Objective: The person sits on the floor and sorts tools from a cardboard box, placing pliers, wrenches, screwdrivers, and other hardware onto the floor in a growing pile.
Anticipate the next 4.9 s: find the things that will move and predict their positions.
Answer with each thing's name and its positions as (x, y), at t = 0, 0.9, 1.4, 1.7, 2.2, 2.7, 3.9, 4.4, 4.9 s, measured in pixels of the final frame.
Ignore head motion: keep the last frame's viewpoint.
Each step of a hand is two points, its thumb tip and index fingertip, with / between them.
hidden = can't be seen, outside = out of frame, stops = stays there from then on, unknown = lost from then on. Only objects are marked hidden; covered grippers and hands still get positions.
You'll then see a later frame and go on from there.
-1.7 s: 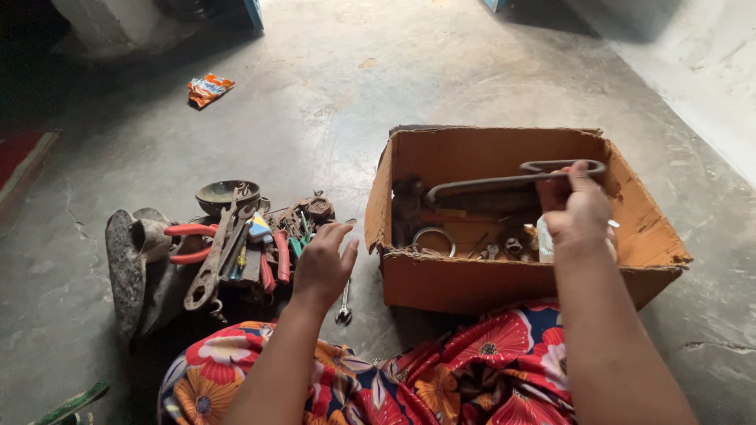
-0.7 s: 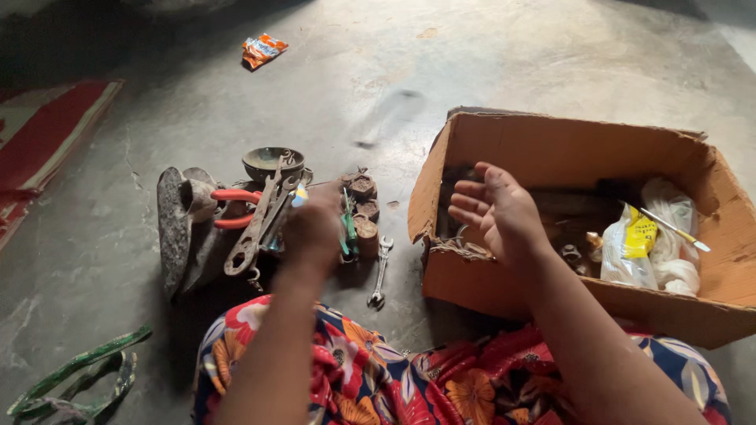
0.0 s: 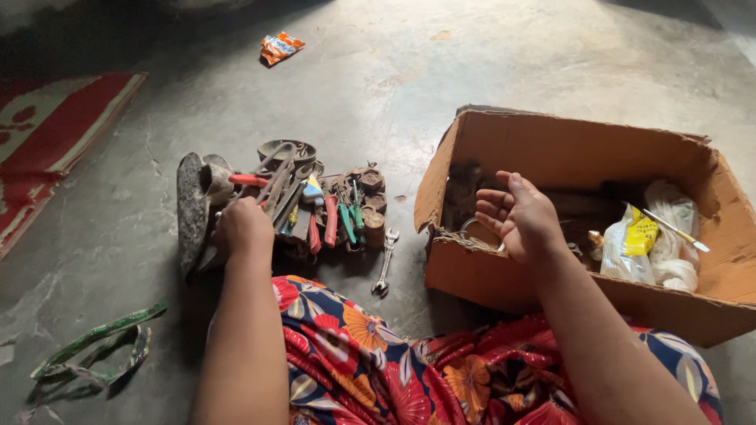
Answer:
long hooked metal rod with loop handle: (272, 185) (273, 198) (283, 197) stops
small metal pipe fitting: hidden hidden hidden hidden hidden hidden (544, 159) (453, 189) (437, 212)
left hand: (255, 210)/(255, 209) (256, 217)/(254, 216) (334, 189)/(331, 177) (396, 195)/(394, 177) (403, 189)/(399, 171) (393, 197)/(389, 182) (397, 193)/(392, 179) (420, 212)/(417, 172) (431, 231)/(434, 189)
right hand: (517, 177)/(500, 176) (518, 175)/(500, 176) (511, 160)/(501, 163) (553, 182)/(552, 173) (569, 211)/(580, 205) (551, 198)/(556, 171) (546, 165)/(538, 150) (463, 207)/(454, 195) (448, 225)/(441, 208)

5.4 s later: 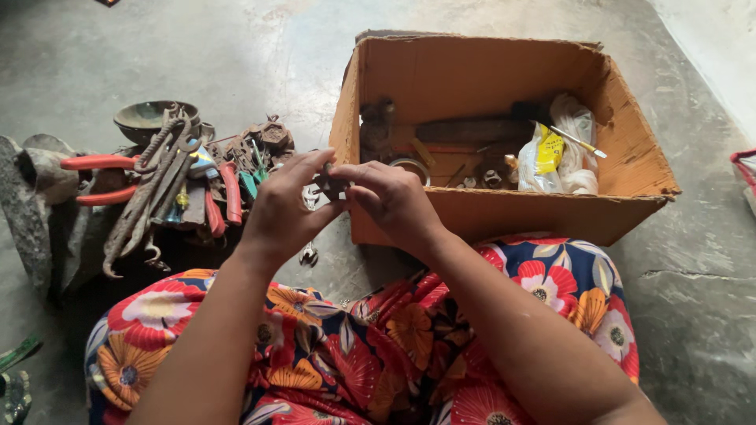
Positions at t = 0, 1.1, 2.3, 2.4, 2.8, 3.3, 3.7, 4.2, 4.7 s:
small metal pipe fitting: (333, 185) (91, 149) hidden hidden hidden (176, 113) stops
left hand: (344, 203)/(331, 152) (116, 154)/(74, 134) (162, 123)/(153, 110) (160, 125)/(153, 116) (200, 115)/(181, 95) (278, 129)/(265, 114) (291, 133)/(277, 115) (293, 131)/(284, 117) (322, 149)/(315, 132)
right hand: (350, 192)/(334, 169) (367, 189)/(360, 156) (416, 160)/(422, 138) (416, 160)/(424, 137) (418, 146)/(427, 127) (419, 121)/(417, 99) (406, 133)/(406, 120) (403, 123)/(404, 109) (514, 136)/(519, 133)

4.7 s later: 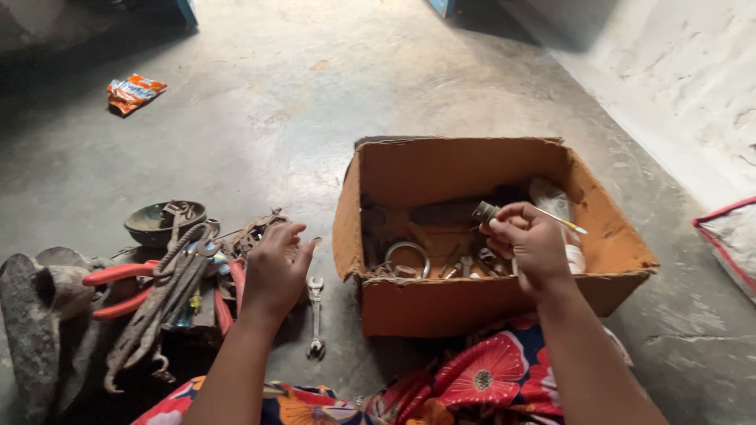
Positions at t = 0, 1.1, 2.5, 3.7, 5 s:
small threaded metal fitting: (486, 214) (391, 254) (127, 221) (134, 229) (134, 229)
left hand: (311, 243)/(303, 226) (390, 270)/(386, 242) (125, 228)/(125, 230) (292, 259)/(278, 242) (330, 246)/(316, 235)
right hand: (491, 219)/(494, 216) (404, 251)/(399, 264) (404, 226)/(415, 215) (386, 253)/(395, 243) (377, 268)/(364, 248)

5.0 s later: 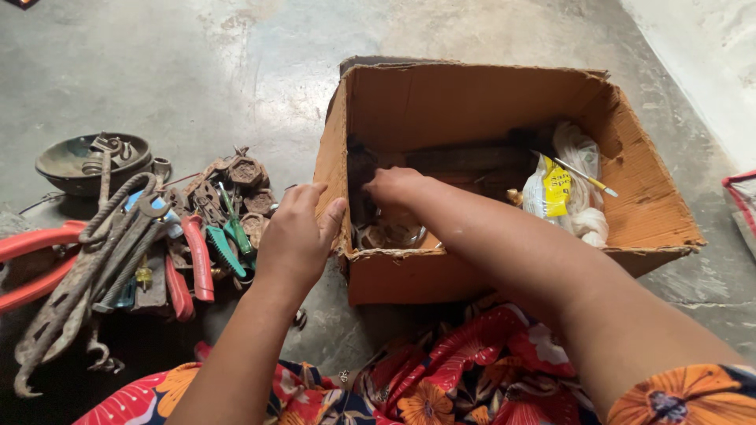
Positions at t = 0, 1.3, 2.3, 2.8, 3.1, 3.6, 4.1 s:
hexagonal iron weight: hidden hidden hidden (438, 165) (416, 161) (353, 200) (307, 198)
left hand: (340, 202)/(322, 187) (338, 207)/(322, 197) (349, 211)/(316, 193) (356, 204)/(319, 169) (373, 234)/(323, 155) (385, 248)/(292, 148) (346, 227)/(255, 149)
right hand: (387, 223)/(373, 200) (392, 172)/(397, 173) (392, 168)/(400, 141) (451, 163)/(466, 132) (445, 157)/(465, 137) (391, 191)/(403, 171) (359, 195)/(356, 166)

